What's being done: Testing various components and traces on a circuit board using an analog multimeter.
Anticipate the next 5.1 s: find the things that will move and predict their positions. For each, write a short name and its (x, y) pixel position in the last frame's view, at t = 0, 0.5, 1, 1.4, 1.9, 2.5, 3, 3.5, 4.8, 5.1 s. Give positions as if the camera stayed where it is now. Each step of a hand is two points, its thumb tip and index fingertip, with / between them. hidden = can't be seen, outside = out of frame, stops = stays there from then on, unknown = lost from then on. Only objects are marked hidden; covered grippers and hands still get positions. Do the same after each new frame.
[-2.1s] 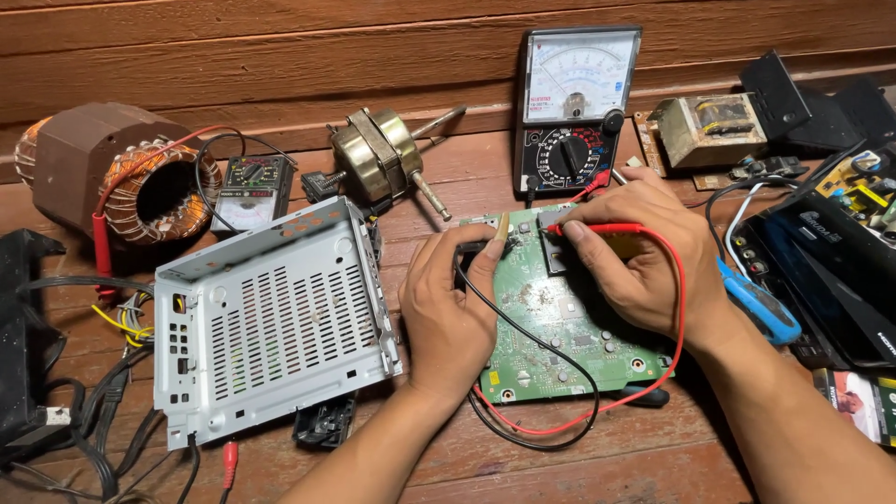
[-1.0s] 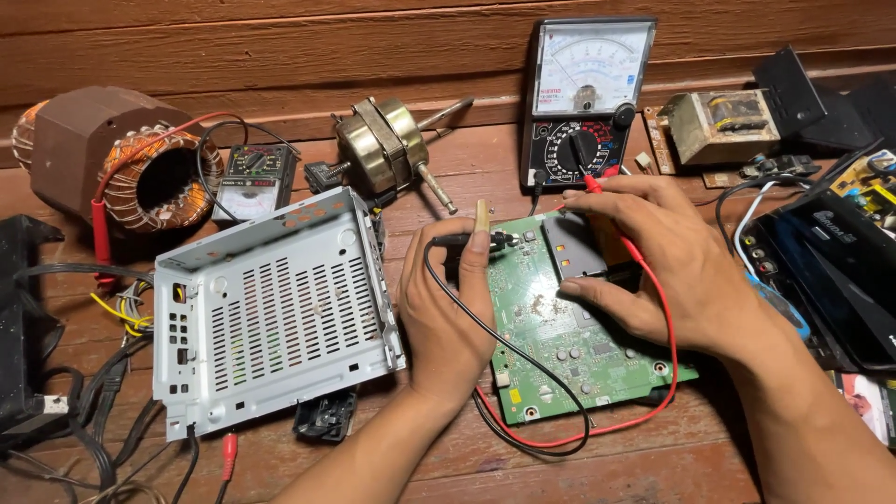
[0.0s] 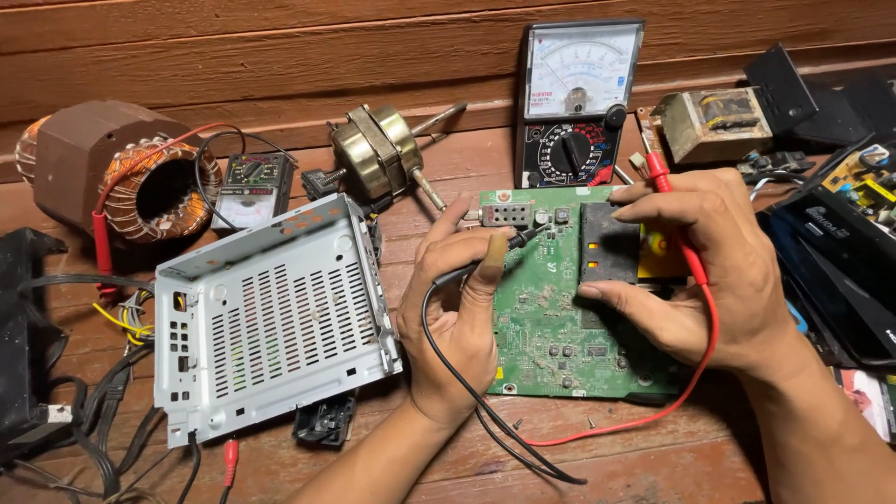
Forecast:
green circuit board: (588, 293) (584, 303) (584, 303) (583, 302) (580, 304) (574, 320) stops
red multimeter probe: (668, 196) (674, 215) (682, 218) (672, 212) (640, 203) (609, 211) (601, 240) (586, 256) (582, 257) (577, 255)
black multimeter probe: (490, 256) (479, 288) (474, 297) (476, 288) (478, 270) (481, 253) (487, 255) (494, 258) stops
left hand: (491, 259)/(501, 244) (474, 287)/(486, 280) (469, 302)/(478, 287) (472, 286)/(480, 281) (486, 265)/(493, 260) (490, 247)/(489, 251) (494, 252)/(500, 253) (512, 256)/(510, 254) (517, 257)/(518, 259) (517, 257)/(518, 259)
right hand: (580, 293)/(631, 212) (582, 309)/(633, 237) (587, 311)/(642, 244) (582, 306)/(633, 238) (571, 300)/(607, 225) (564, 305)/(578, 229) (599, 254)/(588, 223) (582, 262)/(569, 252) (564, 257)/(567, 253) (557, 257)/(563, 252)

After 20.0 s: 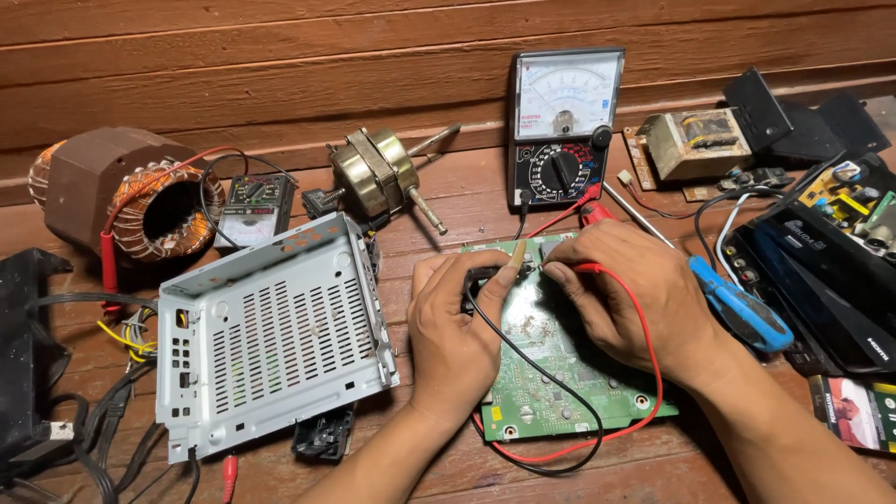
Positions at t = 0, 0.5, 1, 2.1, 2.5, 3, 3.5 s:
red multimeter probe: (574, 267) (568, 268) (559, 272) (544, 285) stops
black multimeter probe: (490, 273) (475, 265) (480, 269) (455, 248) (458, 247) (462, 246) (476, 268)
left hand: (508, 270)/(509, 271) (477, 259)/(484, 258) (487, 265)/(495, 265) (456, 238)/(461, 251) (461, 237)/(462, 252) (467, 238)/(465, 245) (484, 266)/(495, 259)
right hand: (553, 267)/(559, 268) (558, 266)/(554, 265) (550, 271)/(548, 271) (533, 290)/(535, 287) stops

